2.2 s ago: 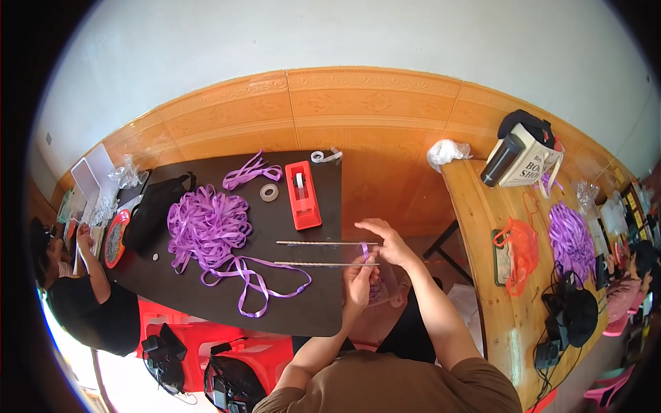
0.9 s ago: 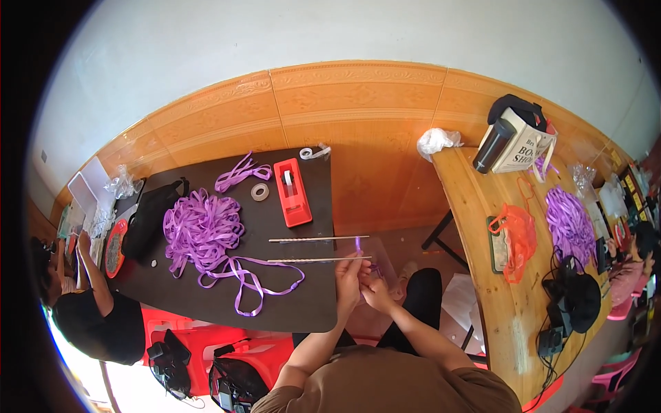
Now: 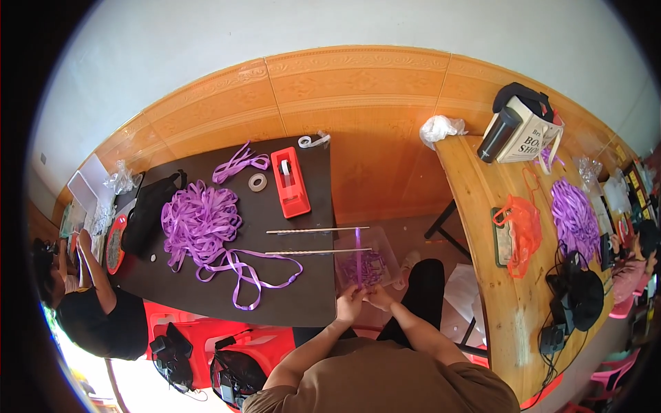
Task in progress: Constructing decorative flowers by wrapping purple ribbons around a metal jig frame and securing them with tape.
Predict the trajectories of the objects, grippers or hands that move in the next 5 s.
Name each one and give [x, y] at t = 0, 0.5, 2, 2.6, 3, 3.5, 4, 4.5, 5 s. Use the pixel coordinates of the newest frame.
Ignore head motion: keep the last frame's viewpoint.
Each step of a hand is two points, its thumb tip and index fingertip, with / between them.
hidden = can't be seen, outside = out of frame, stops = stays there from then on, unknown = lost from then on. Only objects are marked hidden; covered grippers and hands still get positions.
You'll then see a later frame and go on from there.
purple ribbon loop: [359, 260] [362, 266] [339, 217] [357, 217] [358, 242] [358, 259] [360, 264] [359, 225] [357, 228]
left hand: [362, 291]/[360, 289] [364, 269]/[358, 259] [307, 265]/[294, 233] [361, 249]/[358, 237] [360, 245]/[366, 242] [362, 293]/[372, 296] [356, 296]/[373, 300] [357, 253]/[362, 248] [356, 237]/[354, 231]
right hand: [360, 297]/[360, 299] [364, 326]/[362, 323] [355, 223]/[357, 228] [355, 221]/[357, 226] [362, 257]/[362, 260] [365, 282]/[356, 272] [360, 278]/[357, 268] [352, 218]/[358, 222] [351, 213]/[353, 220]

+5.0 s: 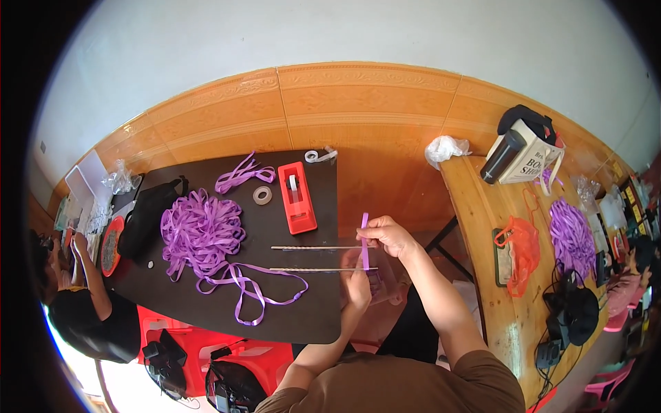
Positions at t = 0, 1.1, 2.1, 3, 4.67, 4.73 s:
purple ribbon loop: [365, 246] [364, 260] [365, 263] [368, 275] [364, 270] [366, 263]
left hand: [363, 255]/[361, 249] [362, 268]/[367, 262] [355, 272]/[367, 275] [344, 267]/[369, 268] stops
right hand: [359, 231]/[361, 238] [375, 279]/[371, 272] [367, 278]/[364, 284] [297, 201]/[304, 210] [316, 228]/[316, 231] [332, 228]/[330, 228]

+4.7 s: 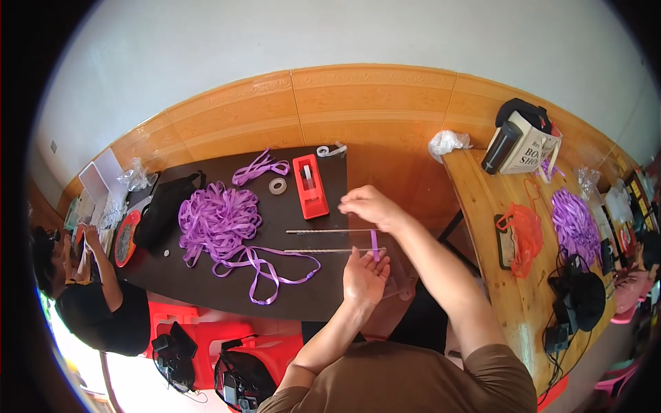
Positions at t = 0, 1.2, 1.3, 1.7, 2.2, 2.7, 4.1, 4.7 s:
left hand: [354, 249]/[376, 249] [360, 243]/[368, 254] [360, 243]/[368, 253] [362, 243]/[370, 249] [370, 240]/[372, 250] [369, 240]/[372, 250] [374, 247]/[376, 253] [374, 246]/[377, 251]
right hand: [342, 212]/[341, 213] [377, 239]/[382, 238] [377, 239]/[381, 238] [378, 241]/[381, 240] [379, 236]/[388, 239] [386, 236]/[384, 243] [378, 229]/[370, 229] [372, 243]/[373, 243]

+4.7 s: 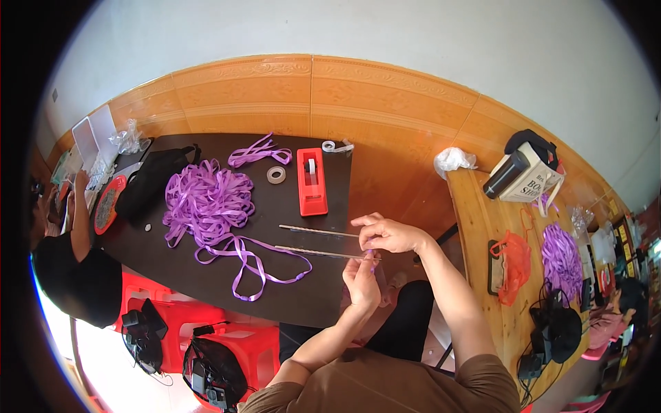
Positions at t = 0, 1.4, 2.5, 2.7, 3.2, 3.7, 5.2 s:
purple ribbon loop: [370, 254] [389, 256] hidden hidden hidden hidden hidden
purple ribbon loop: [281, 265] [281, 265] [385, 287] [409, 290] [391, 287] [380, 247] [363, 269]
left hand: [369, 254]/[371, 259] [357, 317]/[359, 310] [382, 304]/[383, 305] [386, 305]/[386, 307] [382, 297]/[385, 297] [375, 263]/[379, 259] [363, 304]/[364, 303]
right hand: [367, 250]/[367, 250] [387, 246]/[387, 238] [434, 278]/[439, 273] [431, 264]/[433, 258] [396, 282]/[394, 279] [386, 234]/[383, 231] [353, 305]/[353, 305]

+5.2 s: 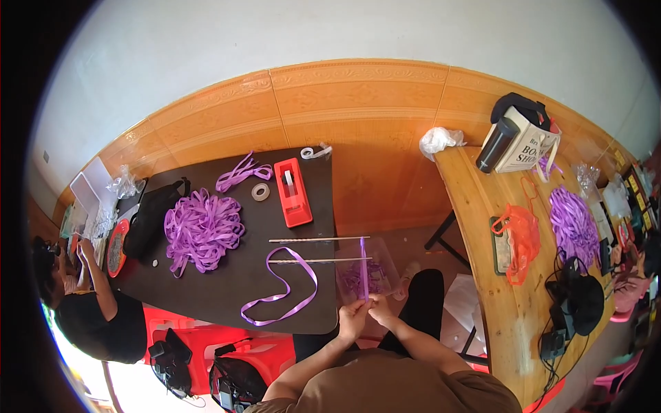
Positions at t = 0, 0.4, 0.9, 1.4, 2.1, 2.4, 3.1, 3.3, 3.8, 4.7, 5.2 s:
purple ribbon loop: [364, 268] [362, 270] [363, 283] [363, 283] [361, 269] [357, 225] [360, 240] [360, 249] [363, 263] [365, 269] [363, 262]
left hand: [368, 303]/[370, 303] [364, 302]/[359, 294] [365, 277]/[370, 273] [363, 280]/[369, 278] [364, 291]/[372, 293] [346, 308]/[343, 285] [361, 244]/[355, 232] [359, 243]/[357, 232] [363, 252]/[367, 248] [363, 257]/[367, 253] [364, 258]/[367, 254]
right hand: [363, 305]/[362, 305] [362, 319]/[360, 318] [365, 344]/[360, 342] [372, 335]/[368, 330] [363, 276]/[360, 268] [364, 235]/[363, 239] [356, 224]/[359, 228] [360, 231]/[363, 235] [362, 285]/[364, 289] [376, 303]/[371, 295] [363, 296]/[368, 280]

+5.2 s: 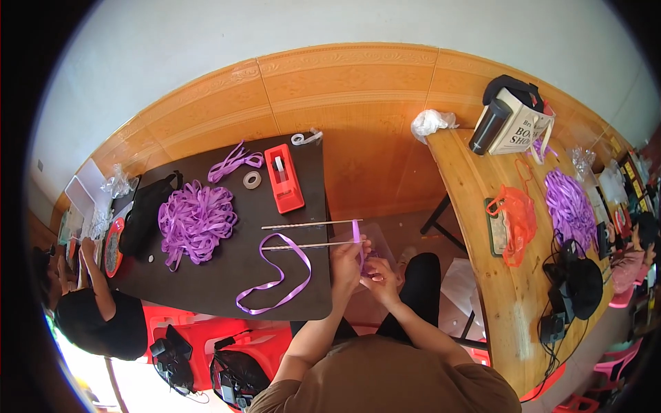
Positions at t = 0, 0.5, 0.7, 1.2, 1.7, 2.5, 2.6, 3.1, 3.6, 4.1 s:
purple ribbon loop: [358, 245] [361, 250] [362, 251] [361, 250] [360, 254] [359, 254] [361, 253] [362, 250] [358, 216] [358, 233]
left hand: [359, 242]/[362, 237] [360, 242]/[363, 238] [360, 242]/[363, 238] [359, 241]/[363, 237] [364, 267]/[368, 265] [365, 292]/[369, 293] [367, 294]/[371, 297] [368, 295]/[372, 286] [359, 243]/[360, 234] [354, 230]/[352, 221]
right hand: [360, 281]/[364, 265] [370, 273]/[367, 265] [375, 273]/[373, 267] [367, 278]/[367, 272] [367, 287]/[366, 285] [369, 274]/[360, 262] [368, 275]/[360, 264] [366, 243]/[361, 238] [350, 207]/[356, 213] [359, 230]/[359, 232]

